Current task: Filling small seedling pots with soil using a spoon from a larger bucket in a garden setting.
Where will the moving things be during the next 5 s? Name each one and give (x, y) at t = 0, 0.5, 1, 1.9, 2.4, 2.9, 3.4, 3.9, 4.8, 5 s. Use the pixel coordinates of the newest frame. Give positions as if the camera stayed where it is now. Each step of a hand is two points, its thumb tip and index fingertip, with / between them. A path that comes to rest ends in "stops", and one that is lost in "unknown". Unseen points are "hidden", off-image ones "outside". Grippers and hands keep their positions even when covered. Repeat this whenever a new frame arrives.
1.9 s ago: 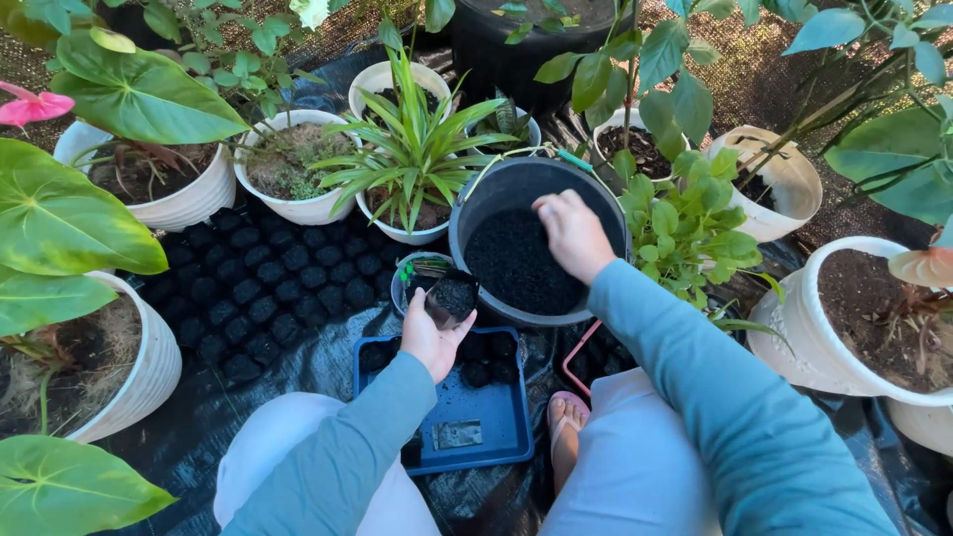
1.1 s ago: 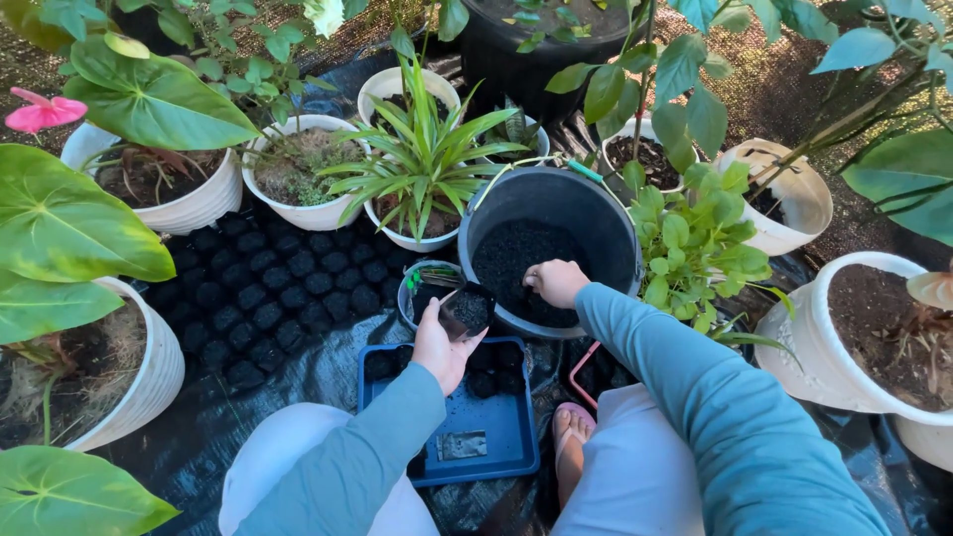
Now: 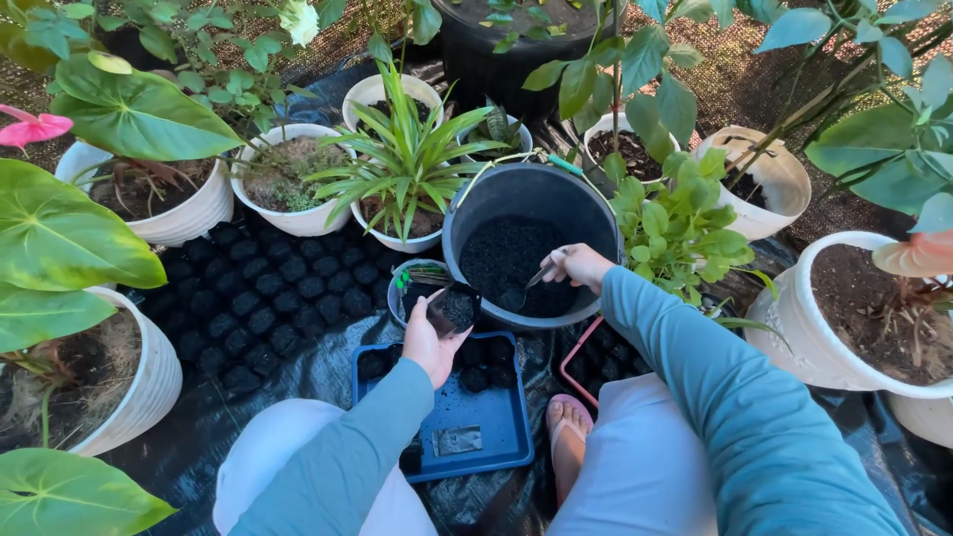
metal spoon: (533, 280) (530, 279) (528, 267) (493, 275) (471, 311) (518, 270) (522, 267) (497, 289) (476, 308) (475, 306)
left hand: (422, 290)/(444, 283) (420, 288)/(443, 281) (419, 287)/(439, 279) (425, 289)/(446, 287) (429, 285)/(454, 295) (437, 289)/(462, 295) (443, 293)/(470, 295) (440, 291)/(465, 299) (418, 288)/(440, 278) (417, 288)/(438, 272)
right hand: (554, 252)/(542, 266) (557, 248)/(544, 262) (565, 234)/(546, 249) (527, 261)/(506, 268) (489, 365)/(471, 349) (580, 225)/(559, 229) (582, 224)/(559, 227) (544, 252)/(529, 263) (496, 337)/(487, 325) (493, 335)/(483, 328)

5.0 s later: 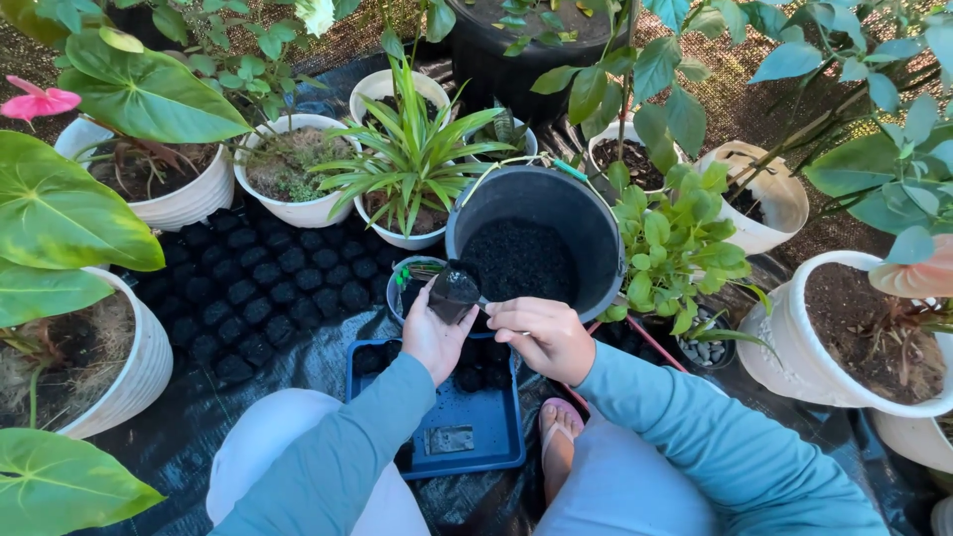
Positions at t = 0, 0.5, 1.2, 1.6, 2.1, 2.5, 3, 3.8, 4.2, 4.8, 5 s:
metal spoon: (482, 302) (484, 305) (485, 305) (503, 289) (531, 261) (535, 250) (548, 284) (550, 242) (525, 271) (523, 262) (543, 240)
small black seedling bag: (451, 295) (448, 293) (455, 300) (461, 310) (458, 308) (452, 300) (454, 299) (460, 307) (465, 316) (458, 309) (444, 300)
left hand: (421, 283)/(442, 269) (416, 285)/(431, 265) (423, 287)/(447, 275) (437, 291)/(457, 287) (432, 287)/(457, 280) (420, 286)/(443, 276) (422, 285)/(443, 276) (429, 283)/(453, 285) (446, 292)/(469, 293) (433, 292)/(452, 292) (414, 284)/(433, 286)
right hand: (499, 332)/(489, 324) (510, 313)/(492, 302) (512, 315)/(495, 298) (553, 256)/(534, 248) (601, 221)/(576, 215) (544, 243)/(534, 238) (545, 274)/(546, 275) (621, 194)/(591, 210) (569, 219)/(554, 234) (587, 213)/(561, 219) (583, 210)/(560, 223)

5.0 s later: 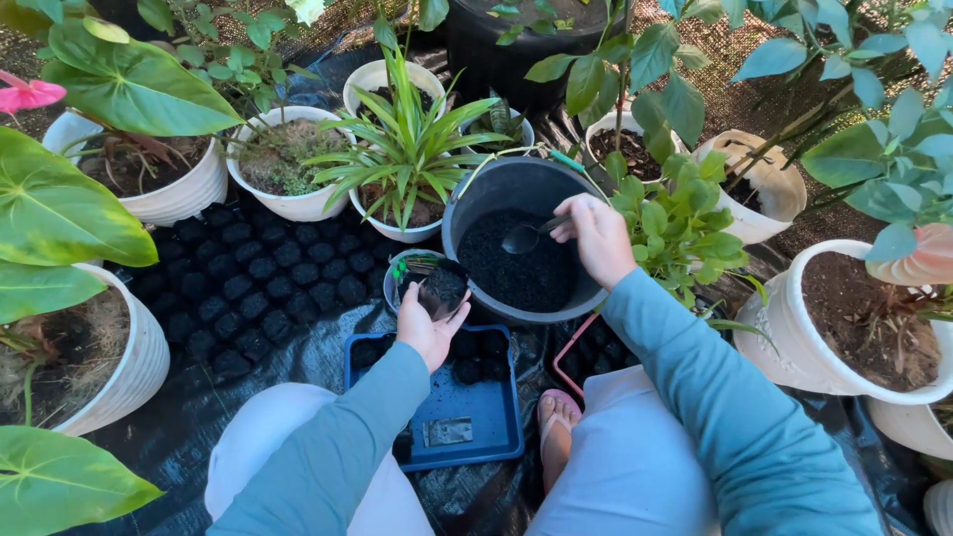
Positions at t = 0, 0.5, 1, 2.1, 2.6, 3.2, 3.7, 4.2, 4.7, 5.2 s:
small black seedling bag: (442, 290) (443, 279) (442, 278) (448, 275) (471, 256) (438, 313) (420, 355) (426, 379) (432, 377) (434, 380)
left hand: (411, 274)/(431, 276) (408, 267)/(433, 269) (406, 267)/(427, 266) (414, 267)/(433, 251) (447, 258)/(438, 223) (458, 355)/(448, 290) (432, 377)/(423, 337) (428, 392)/(423, 361) (430, 386)/(422, 361) (434, 392)/(420, 359)
right hand: (583, 198)/(559, 212) (514, 276)/(515, 277) (506, 295)/(511, 300) (436, 322)/(463, 230) (461, 295)/(477, 201) (457, 351)/(438, 261) (507, 343)/(475, 246) (535, 381)/(495, 283) (531, 381)/(489, 287) (535, 374)/(494, 282)

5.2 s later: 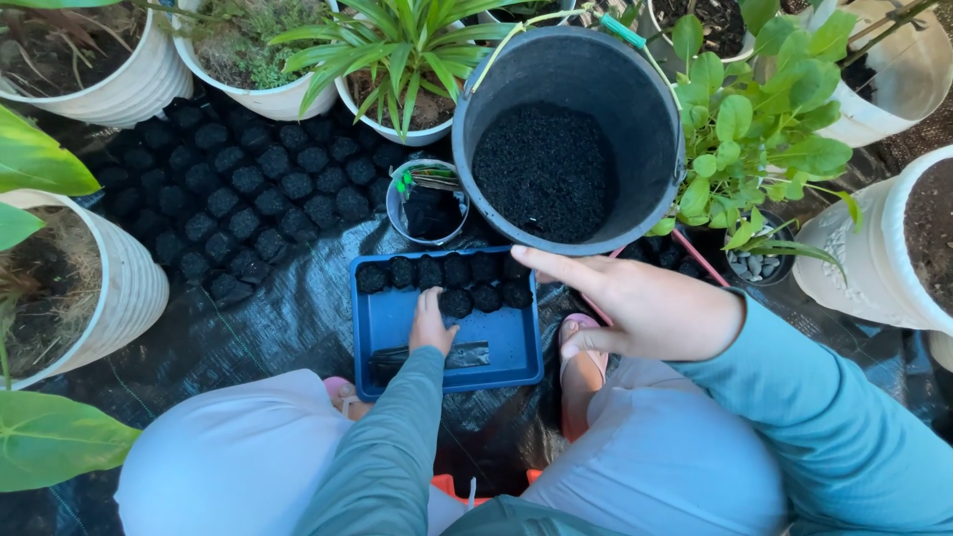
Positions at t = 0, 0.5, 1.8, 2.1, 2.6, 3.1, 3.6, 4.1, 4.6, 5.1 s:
small black seedling bag: (466, 354) (467, 356) (480, 371) (478, 261) (500, 229) (509, 200) (525, 213) (499, 221) (509, 243) (516, 283)
left hand: (455, 326)/(440, 291) (451, 362)/(462, 342) (486, 348)/(486, 346) (467, 260)/(466, 246) (485, 223)/(477, 214) (497, 202)/(493, 195) (515, 212)/(510, 198) (495, 188)/(490, 157) (494, 217)/(492, 179) (495, 280)/(493, 246)
right hand: (569, 357)/(523, 242) (573, 330)/(534, 223) (560, 264)/(544, 182) (548, 234)/(537, 185) (521, 216)/(523, 188) (533, 191)/(533, 174) (542, 198)/(545, 163) (511, 197)/(511, 183) (508, 216)/(512, 214) (505, 262)/(512, 252)

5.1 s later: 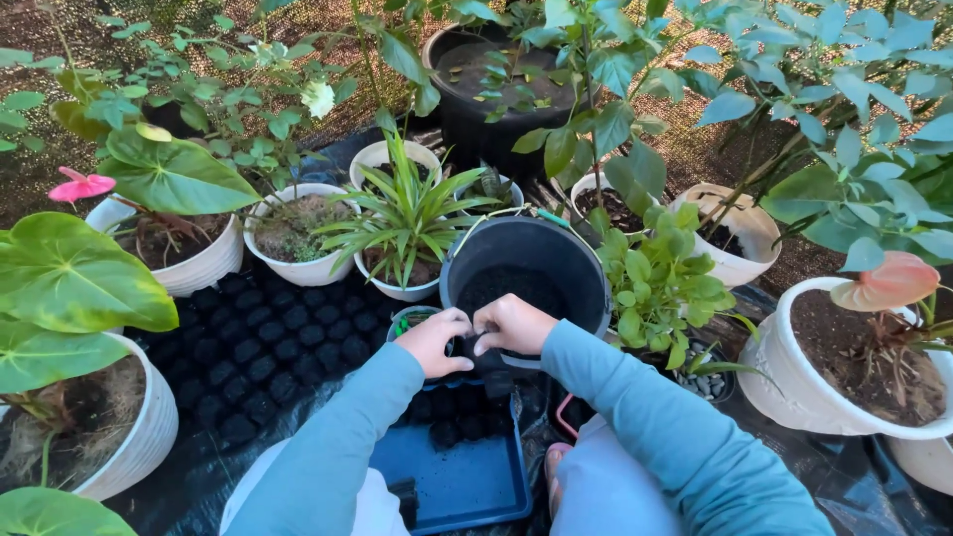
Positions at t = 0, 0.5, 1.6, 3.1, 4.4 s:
small black seedling bag: (487, 365) (483, 374) (471, 343) (480, 368) (481, 373)
left hand: (471, 367)/(468, 342) (455, 354)/(459, 350) (459, 325)/(479, 301) (452, 382)/(467, 380) (466, 396)/(467, 373)
right hand: (477, 348)/(482, 340) (474, 368)/(480, 358) (499, 344)/(496, 342) (500, 380)/(501, 370) (506, 386)/(503, 376)

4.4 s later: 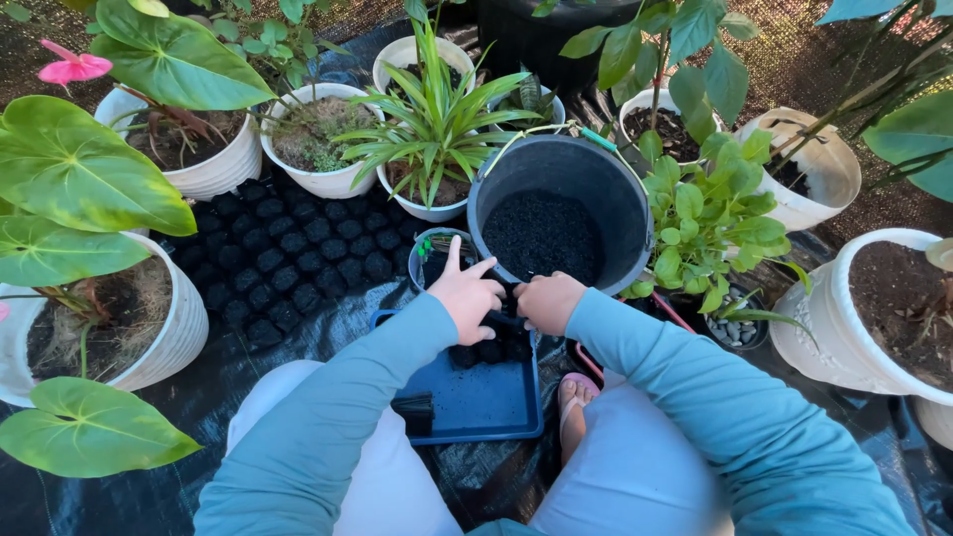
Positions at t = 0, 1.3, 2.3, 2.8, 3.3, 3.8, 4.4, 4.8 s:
small black seedling bag: (506, 310) (491, 270) (488, 267) (486, 271) (486, 268) (469, 253) (456, 247) (461, 246)
left hand: (489, 333)/(491, 309) (482, 240)/(491, 248) (455, 225)/(489, 233) (477, 233)/(495, 244) (473, 228)/(499, 242) (450, 223)/(476, 226) (437, 212)/(466, 212) (442, 215)/(468, 214)
right hand: (531, 325)/(529, 314) (537, 250)/(507, 254) (503, 278)/(492, 256) (495, 279)/(485, 273) (500, 278)/(487, 274) (545, 200)/(531, 207) (521, 286)/(522, 285) (545, 231)/(545, 232)

